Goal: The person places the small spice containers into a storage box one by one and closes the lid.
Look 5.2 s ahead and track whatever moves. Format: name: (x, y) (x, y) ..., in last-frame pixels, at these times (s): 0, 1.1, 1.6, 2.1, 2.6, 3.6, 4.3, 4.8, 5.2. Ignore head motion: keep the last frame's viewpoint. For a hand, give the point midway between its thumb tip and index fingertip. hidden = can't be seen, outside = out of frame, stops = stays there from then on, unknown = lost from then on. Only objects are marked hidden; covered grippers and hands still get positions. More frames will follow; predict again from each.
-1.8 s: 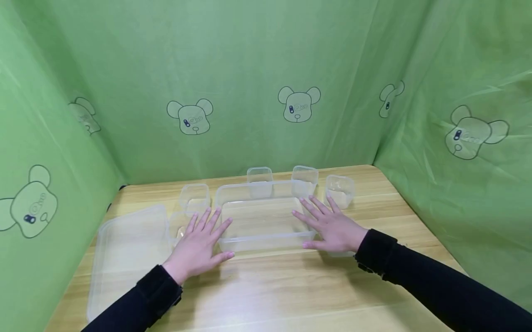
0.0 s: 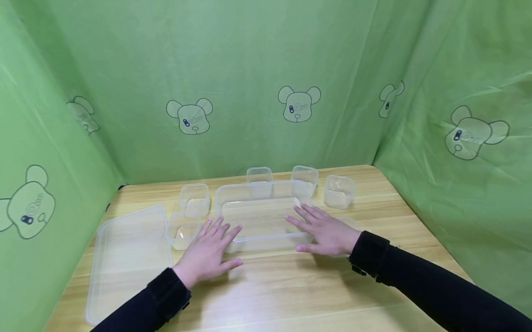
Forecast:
left hand: (254, 242) (252, 246) (246, 245) stops
right hand: (304, 231) (303, 230) (303, 232) (309, 236) (312, 238) (315, 225) (330, 218) (344, 228) (345, 238)

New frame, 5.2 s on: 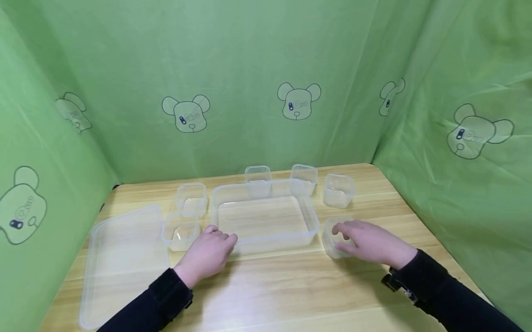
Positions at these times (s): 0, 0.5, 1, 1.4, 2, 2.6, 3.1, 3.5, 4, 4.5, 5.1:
small clear plastic container: (341, 238) (341, 238) (342, 238) (344, 239) (349, 228) (341, 198) (318, 193) (307, 190) (295, 187) (290, 191) (290, 200)
right hand: (346, 239) (347, 246) (354, 249) (358, 242) (363, 227) (351, 199) (332, 190) (322, 189) (308, 189) (302, 198) (300, 205)

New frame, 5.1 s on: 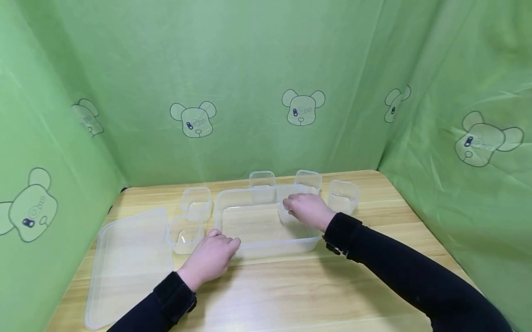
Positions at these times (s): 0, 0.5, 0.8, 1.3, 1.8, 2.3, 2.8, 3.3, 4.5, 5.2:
right hand: (303, 211) (305, 213) (304, 213) (307, 212) (308, 210) (308, 208) (308, 208) (306, 210) (342, 193) (348, 198)

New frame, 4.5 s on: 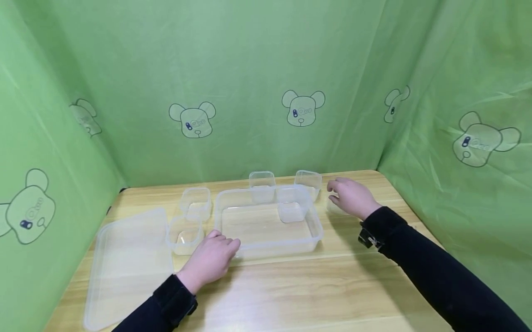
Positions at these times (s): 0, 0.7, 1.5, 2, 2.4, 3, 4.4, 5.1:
small clear plastic container: (342, 197) (342, 197) (341, 200) (342, 203) (345, 202) (343, 193) (304, 190) (280, 197)
right hand: (342, 194) (347, 198) (350, 200) (351, 198) (354, 195) (353, 187) (313, 185) (288, 194)

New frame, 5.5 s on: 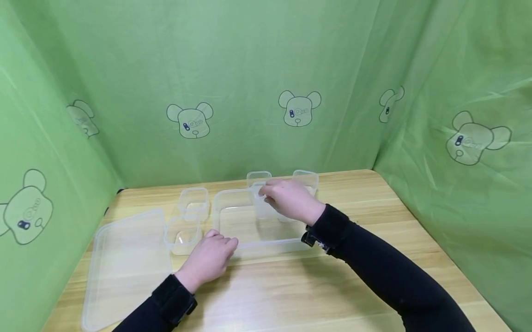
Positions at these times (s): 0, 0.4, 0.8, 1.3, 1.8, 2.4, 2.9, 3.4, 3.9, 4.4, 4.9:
small clear plastic container: (269, 200) (266, 205) (266, 210) (266, 215) (266, 212) (264, 208) stops
right hand: (276, 198) (272, 204) (272, 211) (271, 218) (272, 219) (272, 215) (276, 212) (273, 214) (272, 214) (275, 211) (288, 197)

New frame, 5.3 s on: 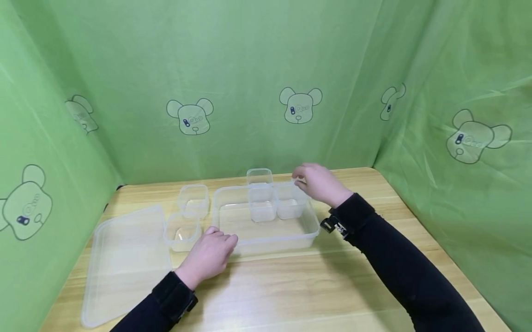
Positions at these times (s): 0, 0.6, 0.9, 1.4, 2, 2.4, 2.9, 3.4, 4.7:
small clear plastic container: (305, 184) (305, 184) (305, 184) (305, 183) (305, 183) (308, 183) (316, 186) (324, 181) (327, 185)
right hand: (306, 181) (318, 178) (318, 179) (316, 184) (321, 186) (323, 185) (330, 181) (338, 174) (342, 178)

